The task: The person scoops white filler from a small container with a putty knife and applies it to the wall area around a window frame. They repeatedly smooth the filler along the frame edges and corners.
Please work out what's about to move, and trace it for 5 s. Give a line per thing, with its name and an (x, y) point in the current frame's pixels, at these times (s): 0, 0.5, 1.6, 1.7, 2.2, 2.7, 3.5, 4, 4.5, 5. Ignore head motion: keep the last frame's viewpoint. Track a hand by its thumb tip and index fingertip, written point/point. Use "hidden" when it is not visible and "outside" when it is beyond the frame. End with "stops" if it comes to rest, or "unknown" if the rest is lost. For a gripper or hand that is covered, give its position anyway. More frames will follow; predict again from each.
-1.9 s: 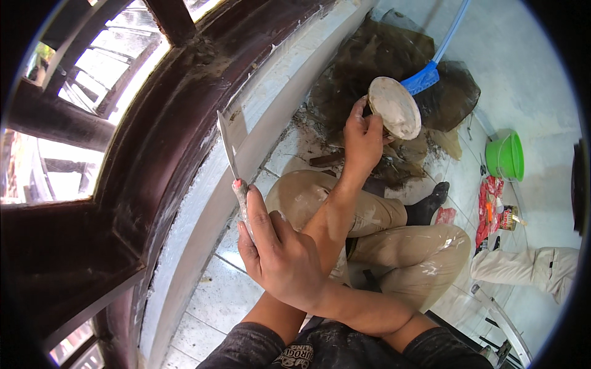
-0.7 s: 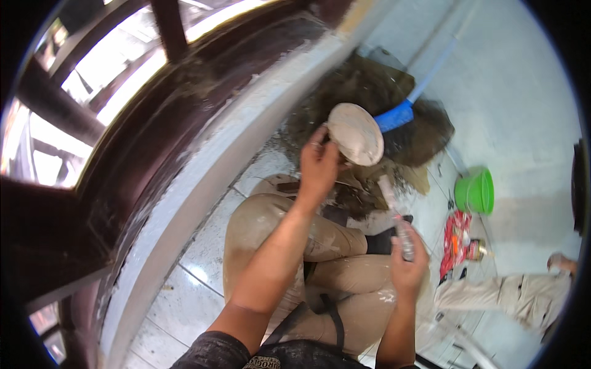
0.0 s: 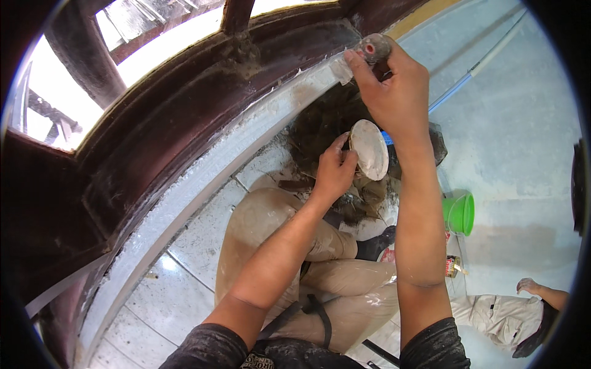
small round container of white filler: (368, 149) (368, 160) (363, 148) (368, 150) (367, 153) (365, 157) (374, 172) (381, 177) (375, 173) (385, 187)
putty knife: (358, 58) (322, 68) (144, 206) (156, 200) (401, 189) (382, 228) (410, 218) (397, 213) (410, 210) (400, 209)
left hand: (352, 152)/(349, 137) (353, 153)/(350, 136) (347, 150)/(344, 132) (344, 150)/(342, 135) (348, 150)/(351, 140) (341, 150)/(344, 142) (356, 162)/(359, 148) (361, 174)/(361, 156) (357, 171)/(355, 156) (368, 188)/(368, 168)
right hand: (349, 55)/(364, 57) (305, 74)/(325, 70) (151, 223)/(160, 200) (180, 215)/(194, 196) (398, 206)/(410, 191) (379, 249)/(388, 237) (422, 228)/(420, 221) (411, 228)/(404, 223) (414, 227)/(417, 220) (407, 223)/(405, 220)

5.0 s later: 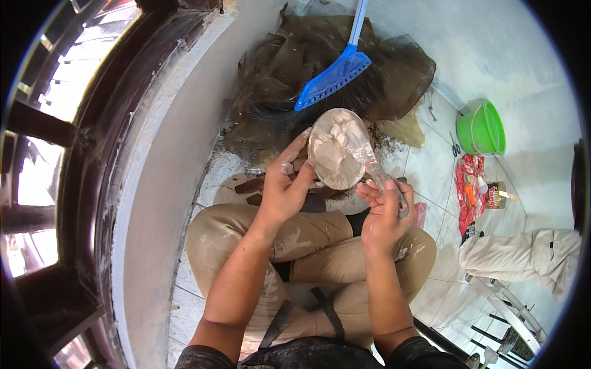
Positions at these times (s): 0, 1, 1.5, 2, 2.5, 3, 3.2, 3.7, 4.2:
small round container of white filler: (338, 149) (325, 132) (320, 130) (315, 129) (316, 128) (311, 128) (320, 128) stops
putty knife: (373, 167) (237, 49) (187, 66) (167, 84) (192, 61) (178, 86) (205, 47) (175, 80) (200, 42)
left hand: (311, 160)/(308, 134) (301, 146)/(294, 126) (298, 142)/(292, 122) (296, 143)/(287, 123) (296, 143)/(287, 124) (291, 141)/(281, 120) (298, 145)/(295, 137) (296, 144)/(289, 124) (298, 143)/(292, 130)
right hand: (388, 183)/(387, 178) (215, 76)/(232, 55) (174, 96)/(194, 63) (158, 116)/(175, 77) (185, 89)/(195, 55) (173, 117)/(184, 79) (201, 75)/(211, 48) (169, 121)/(177, 82) (195, 68)/(208, 39)

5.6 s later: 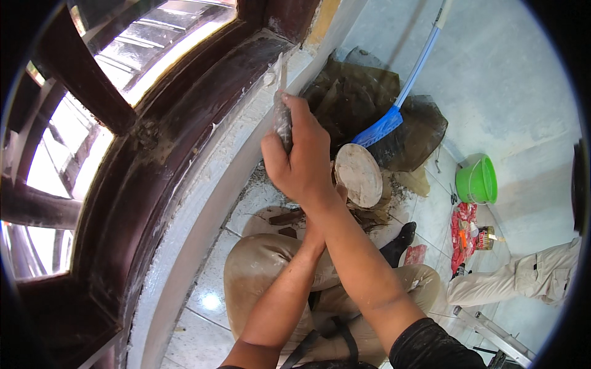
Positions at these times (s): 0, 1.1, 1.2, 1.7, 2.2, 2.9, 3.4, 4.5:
small round container of white filler: (358, 175) (344, 176) (344, 176) (346, 173) (357, 171) (353, 174) (358, 176) (362, 171)
putty knife: (282, 100) (331, 84) (330, 83) (332, 71) (316, 72) (284, 79) (325, 81) (294, 96)
right hand: (274, 132)/(281, 98) (361, 105)/(340, 85) (358, 101)/(338, 84) (349, 82)/(337, 71) (317, 107)/(322, 73) (263, 113)/(289, 77) (324, 114)/(327, 87) (296, 140)/(299, 96)

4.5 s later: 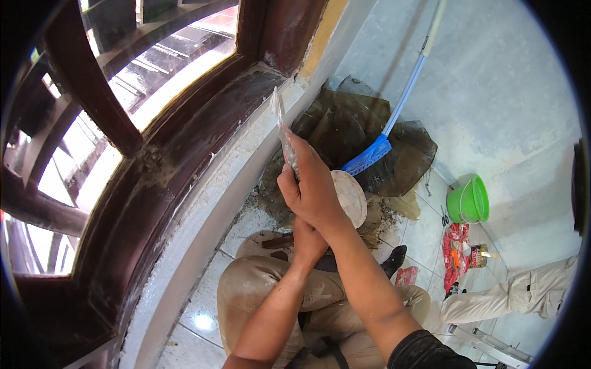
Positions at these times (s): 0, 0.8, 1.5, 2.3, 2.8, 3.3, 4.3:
small round container of white filler: (348, 198) (345, 199) (341, 198) (339, 188) (336, 199) stops
putty knife: (284, 129) (235, 206) (197, 280) (296, 201) (328, 102) (320, 103) (321, 111)
left hand: (331, 213)/(324, 197) (324, 208)/(312, 191) (328, 206)/(319, 187) (320, 204)/(309, 185) (318, 210)/(311, 192) (319, 213)/(317, 194) (320, 213)/(315, 195)
right hand: (285, 170)/(288, 130) (246, 254)/(242, 206) (213, 327)/(204, 291) (312, 239)/(315, 206) (338, 118)/(337, 106) (328, 122)/(328, 109) (329, 135)/(331, 116)

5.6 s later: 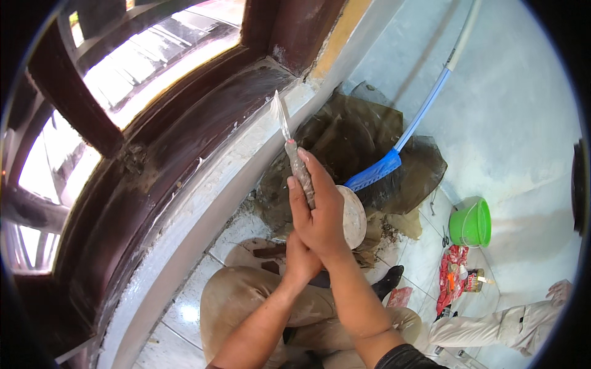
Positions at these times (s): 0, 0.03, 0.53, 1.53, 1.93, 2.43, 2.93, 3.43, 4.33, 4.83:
small round container of white filler: (349, 217) (349, 217) (341, 212) (342, 211) (338, 208) (330, 204) (335, 205) (335, 203) (338, 205) (337, 200)
putty knife: (291, 145) (288, 146) (214, 230) (340, 259) (360, 273) (407, 226) (334, 59) (311, 63) (241, 125) (128, 247)
left hand: (324, 229)/(318, 211) (325, 228)/(319, 209) (322, 224)/(317, 202) (309, 214)/(308, 194) (305, 213)/(314, 200) (303, 212)/(307, 196) (311, 217)/(310, 194) (313, 216)/(308, 194) (318, 215)/(313, 194) (315, 214)/(308, 192)
right hand: (291, 180)/(302, 151) (288, 186)/(300, 155) (214, 275)/(227, 238) (346, 302)/(347, 271) (358, 297)/(362, 281) (412, 253)/(425, 241) (322, 57)/(339, 56) (300, 68)/(317, 65) (226, 136)/(250, 134) (147, 255)/(137, 222)

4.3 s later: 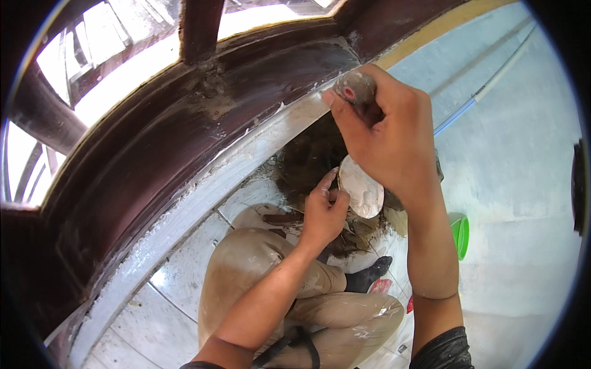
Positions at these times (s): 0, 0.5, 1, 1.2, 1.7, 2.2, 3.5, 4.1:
small round container of white filler: (360, 188) (359, 183) (353, 181) (344, 166) (355, 188) (348, 187) (349, 200) (352, 196)
putty knife: (348, 90) (194, 179) (132, 277) (328, 221) (384, 240) (383, 271) (399, 92) (421, 146)
left hand: (343, 193)/(337, 174) (338, 191)/(332, 171) (334, 188)/(328, 167) (336, 185)/(326, 163) (329, 185)/(335, 177) (321, 182)/(327, 175) (332, 196)/(328, 182) (330, 193)/(327, 177)
right hand: (331, 95)/(353, 101) (217, 194)/(224, 148) (126, 304)/(125, 275) (352, 242)/(353, 208) (378, 266)/(392, 252) (391, 291)/(399, 277) (416, 89)/(400, 90) (442, 168)/(430, 159)

